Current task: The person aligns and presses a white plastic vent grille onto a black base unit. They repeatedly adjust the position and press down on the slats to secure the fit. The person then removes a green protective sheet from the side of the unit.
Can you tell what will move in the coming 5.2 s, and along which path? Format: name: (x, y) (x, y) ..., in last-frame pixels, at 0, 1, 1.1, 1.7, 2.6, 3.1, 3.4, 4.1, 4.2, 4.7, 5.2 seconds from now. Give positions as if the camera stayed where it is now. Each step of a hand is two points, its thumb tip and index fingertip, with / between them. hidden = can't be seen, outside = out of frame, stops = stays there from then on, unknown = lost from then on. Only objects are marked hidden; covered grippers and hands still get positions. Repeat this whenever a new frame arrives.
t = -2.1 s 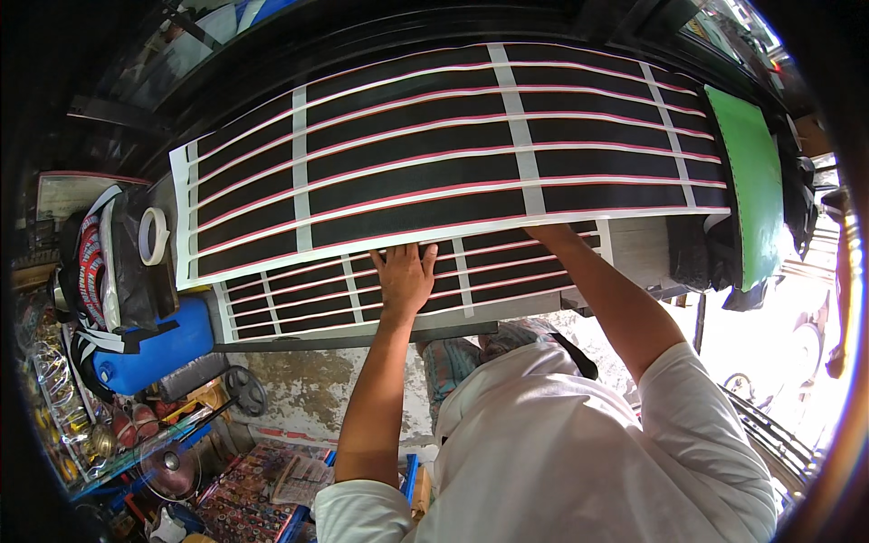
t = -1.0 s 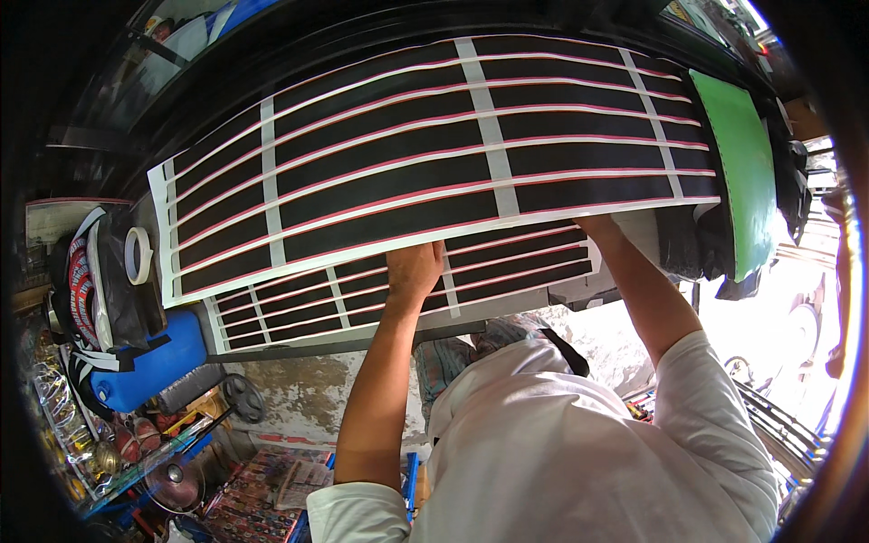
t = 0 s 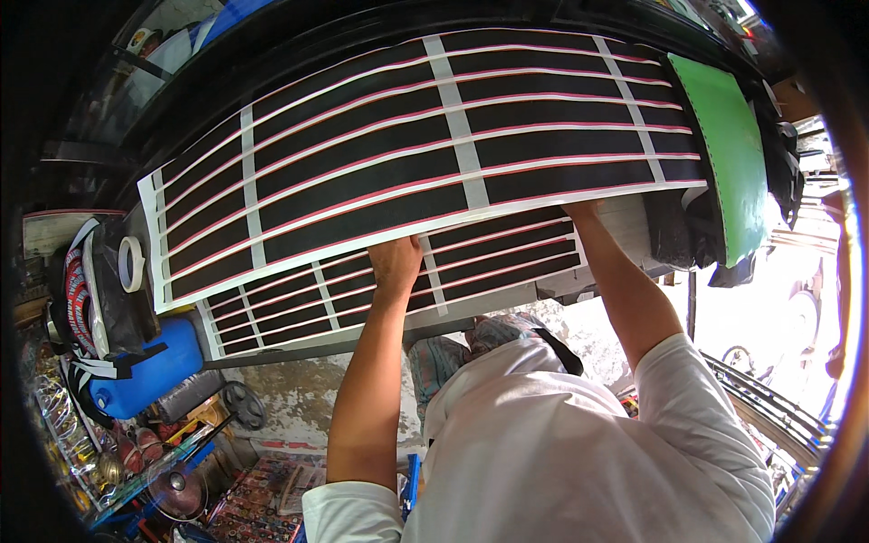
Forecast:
left hand: (411, 230)/(408, 211) (403, 221)/(391, 195) (398, 221)/(386, 198) (416, 308)/(401, 282) (419, 300)/(398, 272) (420, 300)/(400, 272) (420, 300)/(399, 272) (439, 299)/(421, 268) (441, 301)/(422, 267) (443, 307)/(436, 277) (440, 295)/(437, 265)
right hand: (550, 177)/(561, 156) (563, 172)/(571, 155) (565, 175)/(572, 158) (569, 228)/(578, 231) (555, 250)/(551, 258) (559, 260)/(557, 281) (562, 255)/(560, 268) (515, 268)/(506, 270) (494, 274)/(487, 280) (490, 278)/(483, 281) (519, 257)/(500, 267)

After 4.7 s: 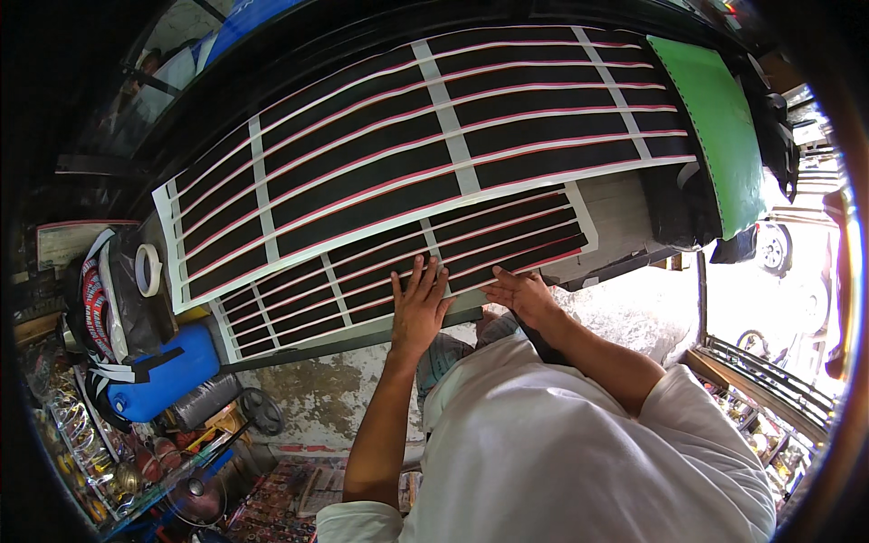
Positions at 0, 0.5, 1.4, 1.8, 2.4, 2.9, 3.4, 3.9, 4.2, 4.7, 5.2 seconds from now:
white sheet with taped black and red strips: (382, 267) (382, 267) (396, 267) (393, 273) (401, 267) (404, 273) (415, 258) (431, 251) (414, 269) (422, 274) (414, 279)
left hand: (452, 299)/(444, 270) (449, 287)/(445, 259) (476, 313)/(464, 278) (435, 271)/(405, 239) (356, 280)/(320, 269) (314, 331)/(286, 326) (244, 346)/(237, 358) (228, 323)/(230, 324) (233, 325)/(235, 325) (235, 315)/(239, 318) (229, 318)/(232, 322)
right hand: (496, 269)/(490, 272) (524, 247)/(506, 257) (580, 237)/(577, 233) (589, 201)/(586, 201) (503, 234)/(508, 202) (424, 293)/(418, 252) (508, 301)/(527, 271) (525, 305)/(545, 279) (599, 250)/(615, 228) (617, 214)/(623, 214) (608, 207)/(613, 211)

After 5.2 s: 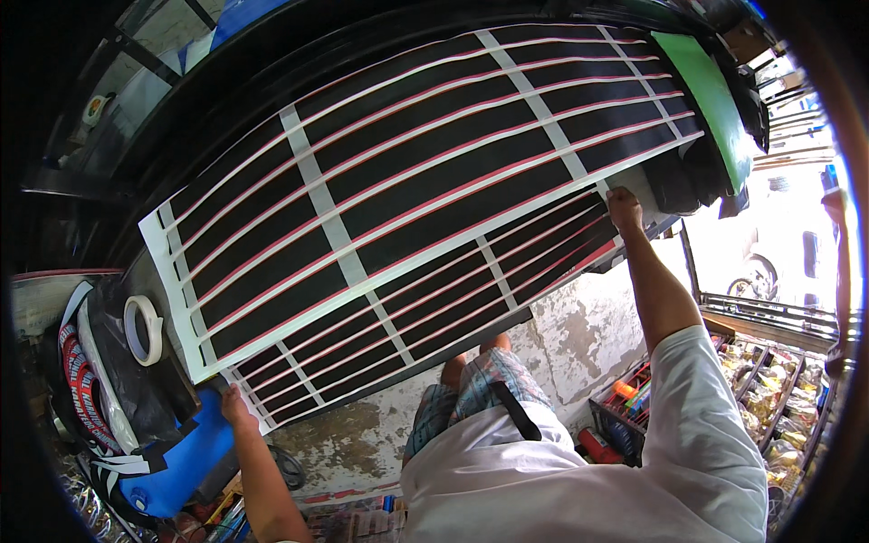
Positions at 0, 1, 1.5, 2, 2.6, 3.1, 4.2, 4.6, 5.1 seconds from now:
left hand: (231, 380)/(235, 384) (358, 327)/(333, 306) (356, 327)/(332, 305) (376, 320)/(350, 299) (422, 281)/(397, 261) (464, 261)/(439, 239) (467, 256)/(449, 232) stops
right hand: (606, 190)/(609, 193) (387, 304)/(384, 268) (425, 273)/(437, 238) (404, 308)/(407, 265) (544, 223)/(544, 189) (525, 236)/(520, 202) (460, 222)/(447, 206) (464, 220)/(450, 206) (459, 228)/(444, 209)

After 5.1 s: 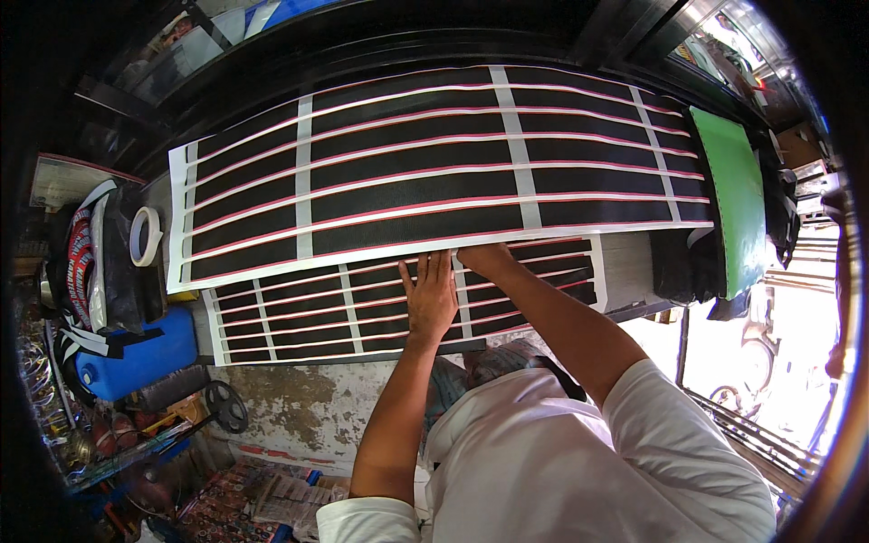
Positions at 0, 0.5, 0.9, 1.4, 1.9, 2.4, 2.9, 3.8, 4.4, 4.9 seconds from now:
left hand: (453, 274)/(445, 245) (452, 274)/(438, 245) (451, 275)/(438, 246) (450, 276)/(436, 248) (383, 320)/(350, 303) (383, 285)/(355, 263) (369, 273)/(343, 258) (314, 272)/(291, 266) (314, 274)/(288, 267) (322, 267)/(295, 259)
right hand: (455, 245)/(448, 223) (461, 241)/(450, 220) (464, 245)/(455, 230) (479, 276)/(473, 243) (583, 277)/(604, 255) (570, 275)/(587, 247) (597, 258)/(610, 244) (584, 231)/(593, 231) (587, 228)/(591, 232) (598, 226)/(604, 226)

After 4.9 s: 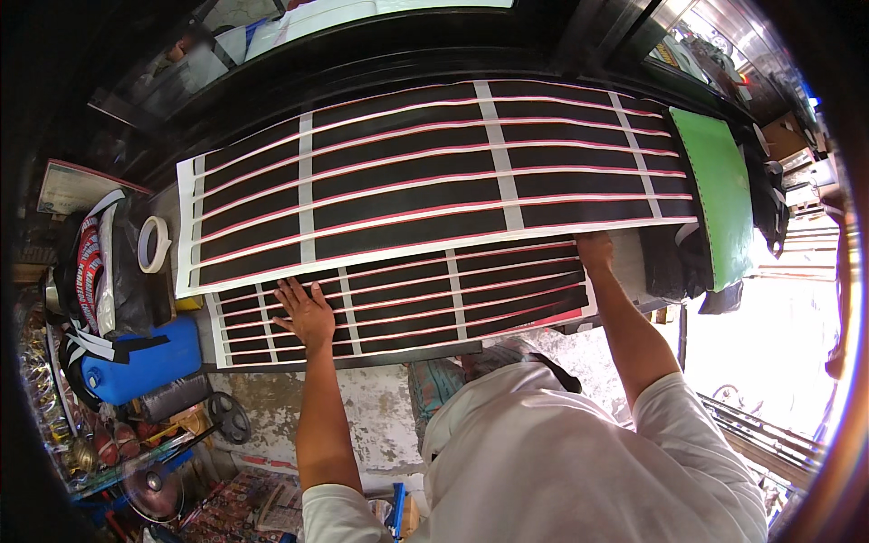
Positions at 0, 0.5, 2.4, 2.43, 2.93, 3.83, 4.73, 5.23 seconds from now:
left hand: (314, 284)/(288, 277) (423, 279)/(405, 257) (430, 283)/(419, 261) (430, 281)/(419, 259) unknown
right hand: (577, 229)/(583, 227) (570, 230)/(574, 229) (454, 264)/(448, 247) (454, 262)/(448, 246) (459, 261)/(447, 245) (453, 263)/(448, 252) (462, 269)/(458, 263) (450, 280)/(448, 265)

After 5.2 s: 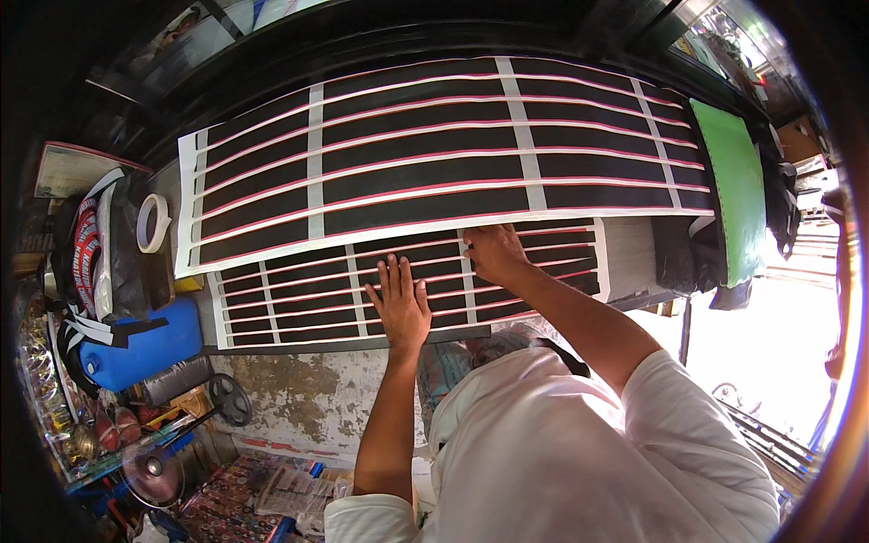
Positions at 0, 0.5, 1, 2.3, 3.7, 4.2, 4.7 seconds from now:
left hand: (420, 282)/(403, 258) (420, 281)/(400, 257) (356, 323)/(327, 305) (443, 304)/(424, 273) (466, 298)/(432, 266) (471, 304)/(460, 271) unknown
right hand: (468, 259)/(468, 243) (475, 257)/(464, 232) (611, 271)/(621, 261) (588, 280)/(594, 279) (592, 281)/(598, 281) (587, 262)/(592, 266) (588, 266)/(593, 269)

